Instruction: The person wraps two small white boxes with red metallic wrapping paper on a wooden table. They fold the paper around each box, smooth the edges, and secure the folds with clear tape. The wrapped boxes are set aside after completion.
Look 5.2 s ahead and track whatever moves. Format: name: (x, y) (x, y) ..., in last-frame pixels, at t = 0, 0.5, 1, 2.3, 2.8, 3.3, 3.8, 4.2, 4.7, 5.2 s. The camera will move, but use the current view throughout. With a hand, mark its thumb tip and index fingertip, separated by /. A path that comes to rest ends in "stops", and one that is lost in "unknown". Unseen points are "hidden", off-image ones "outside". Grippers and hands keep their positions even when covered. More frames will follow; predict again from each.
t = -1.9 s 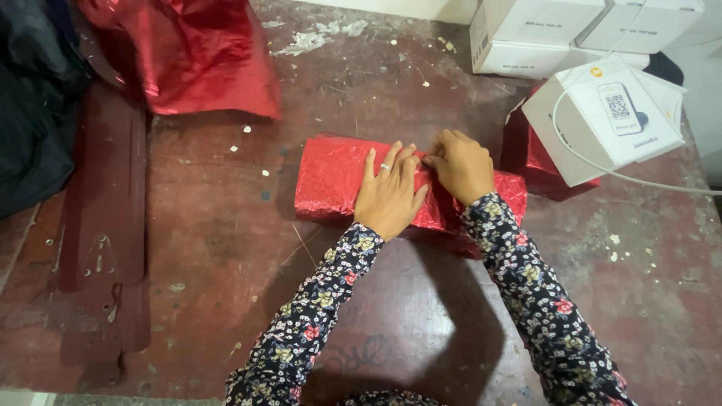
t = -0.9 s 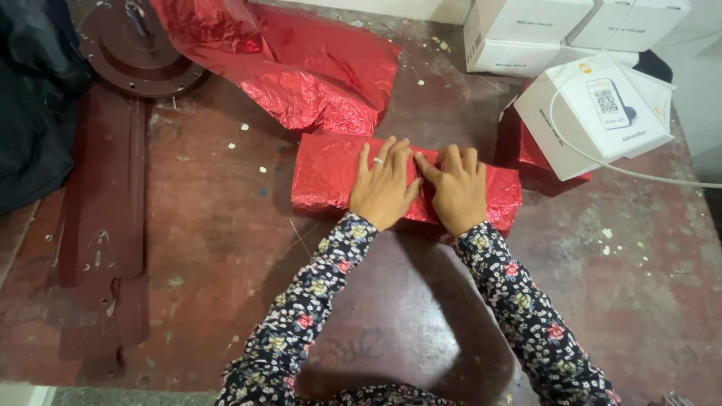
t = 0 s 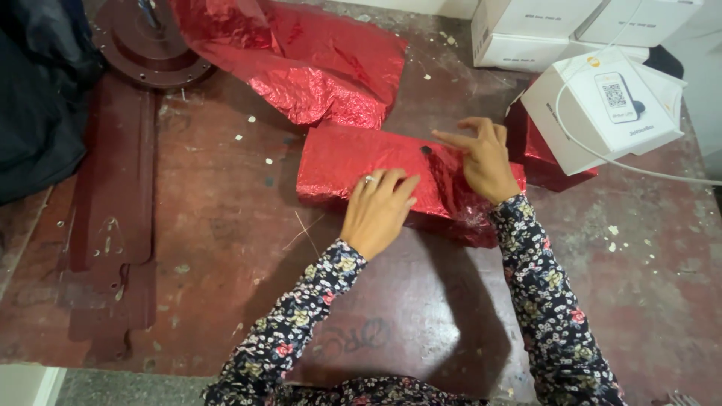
white box partly wrapped in red metallic paper: (406, 183) (408, 183) (402, 180) (439, 158) (443, 151) (445, 150) (446, 143) stops
left hand: (412, 201)/(414, 178) (415, 207)/(414, 184) (384, 221)/(360, 214) (414, 194)/(373, 135) (421, 183)/(375, 136) (441, 224)/(455, 211) (430, 176)/(434, 154) (437, 186)/(448, 174) (391, 119)/(382, 71) (386, 103)/(363, 63)
right hand: (470, 156)/(437, 134) (455, 159)/(426, 148) (432, 132)/(426, 123) (446, 205)/(460, 180) (446, 191)/(482, 158) (446, 177)/(493, 142) (444, 178)/(493, 137) stops

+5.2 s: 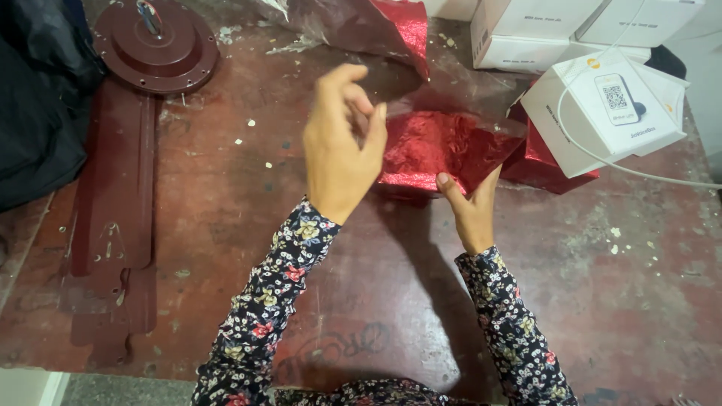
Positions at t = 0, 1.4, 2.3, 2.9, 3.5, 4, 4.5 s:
white box partly wrapped in red metallic paper: (440, 147) (438, 141) (434, 140) (438, 131) (433, 142) (437, 153) (400, 157)
left hand: (383, 106)/(359, 66) (443, 186)/(446, 172) (441, 192)/(448, 170) (423, 165)/(432, 138) (383, 110)/(336, 54) (391, 201)/(385, 117) (361, 197)/(375, 140)
right hand: (441, 176)/(491, 135) (487, 143)/(548, 85) (524, 93)/(518, 81) (433, 190)/(433, 174) (434, 195)/(430, 175) (440, 209)/(435, 190) (465, 202)/(482, 172)

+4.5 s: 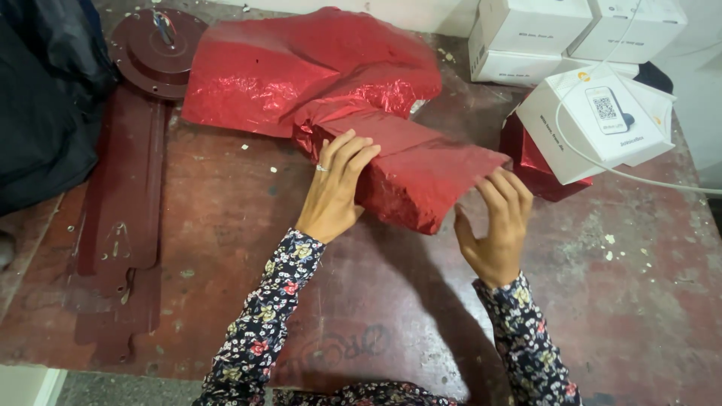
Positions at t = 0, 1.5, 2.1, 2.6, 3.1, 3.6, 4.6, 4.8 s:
white box partly wrapped in red metallic paper: (400, 165) (398, 141) (419, 160) (443, 161) (457, 186) (458, 185) (425, 178) (425, 184)
left hand: (362, 203)/(377, 148) (354, 179)/(323, 120) (408, 222)/(392, 166) (395, 209)/(349, 111) (347, 155)/(323, 124) (324, 157)/(298, 124) (395, 170)/(363, 123) (369, 151)/(342, 114)
right hand: (463, 209)/(480, 179) (490, 214)/(516, 198) (455, 221)/(481, 134) (462, 223)/(505, 153) (454, 218)/(483, 176) (459, 222)/(493, 176) (438, 236)/(482, 169) (447, 240)/(492, 174)

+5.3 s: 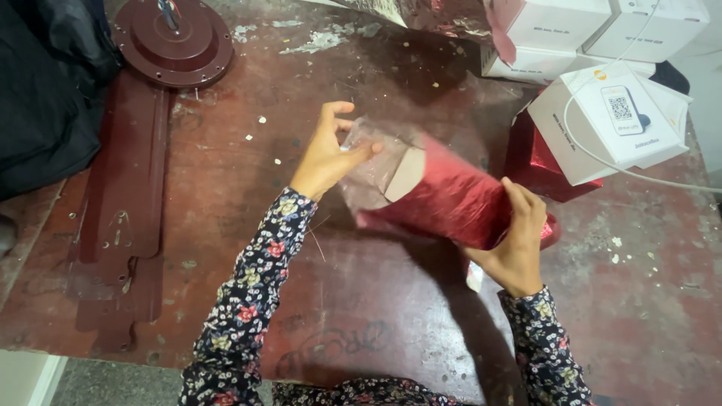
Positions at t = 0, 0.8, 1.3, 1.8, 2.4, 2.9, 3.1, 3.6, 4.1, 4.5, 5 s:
white box partly wrapped in red metallic paper: (442, 194) (444, 195) (463, 167) (444, 163) (444, 166) (440, 172) (433, 169) (448, 175) (451, 169) (445, 162) (463, 179)
left hand: (378, 147)/(351, 104) (288, 122)/(288, 104) (403, 228)/(394, 131) (402, 210)/(386, 138) (407, 209)/(391, 141) (406, 217)/(389, 148) (405, 207)/(391, 151) (413, 200)/(390, 141) (417, 203)/(395, 138) (410, 209)/(382, 136) (410, 206)/(406, 124)
right hand: (465, 240)/(508, 179) (471, 238)/(517, 182) (446, 232)/(462, 198) (450, 230)/(474, 170) (452, 226)/(476, 170) (457, 225)/(474, 175) (456, 224)/(473, 176) (466, 217)/(486, 171) (461, 225)/(488, 170) (455, 225)/(496, 164) (487, 234)/(532, 171)

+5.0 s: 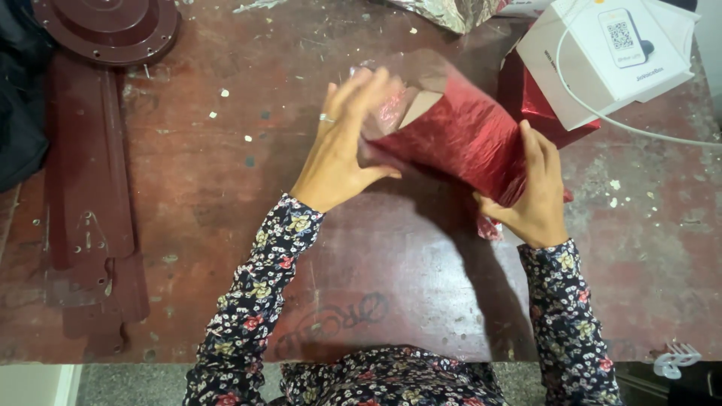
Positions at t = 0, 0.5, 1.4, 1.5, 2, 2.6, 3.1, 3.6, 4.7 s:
white box partly wrapped in red metallic paper: (451, 138) (474, 163) (428, 129) (422, 121) (420, 112) (416, 129) (423, 128) (425, 122) (423, 121)
left hand: (395, 175)/(378, 82) (368, 124)/(357, 96) (342, 174)/(334, 138) (367, 187)/(348, 143) (395, 158)/(356, 83) (399, 156)/(355, 91) (403, 173)/(331, 136) (429, 172)/(422, 147) (435, 167)/(437, 135)
right hand: (481, 194)/(527, 120) (478, 215)/(492, 151) (457, 190)/(505, 127) (447, 189)/(498, 120) (433, 184)/(462, 110) (429, 186)/(446, 123) (447, 147)/(484, 96) (449, 144)/(482, 95) (497, 90)/(515, 39)

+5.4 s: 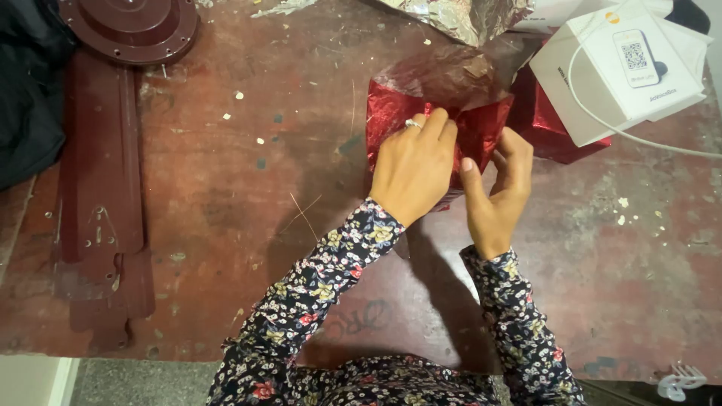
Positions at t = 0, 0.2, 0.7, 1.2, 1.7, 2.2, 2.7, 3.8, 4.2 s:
left hand: (447, 147)/(446, 131) (452, 121)/(435, 125) (442, 112)/(428, 90) (450, 96)/(437, 72) (386, 138)/(358, 111) (438, 167)/(438, 140) (441, 160)/(434, 125) (447, 169)/(449, 132) (443, 149)/(446, 133)
right hand: (466, 158)/(491, 127) (455, 167)/(478, 132) (443, 174)/(450, 143) (439, 173)/(472, 137) (457, 156)/(513, 124) (485, 134)/(534, 108) (482, 145)/(527, 116) (532, 110)/(549, 102) (467, 157)/(482, 156)

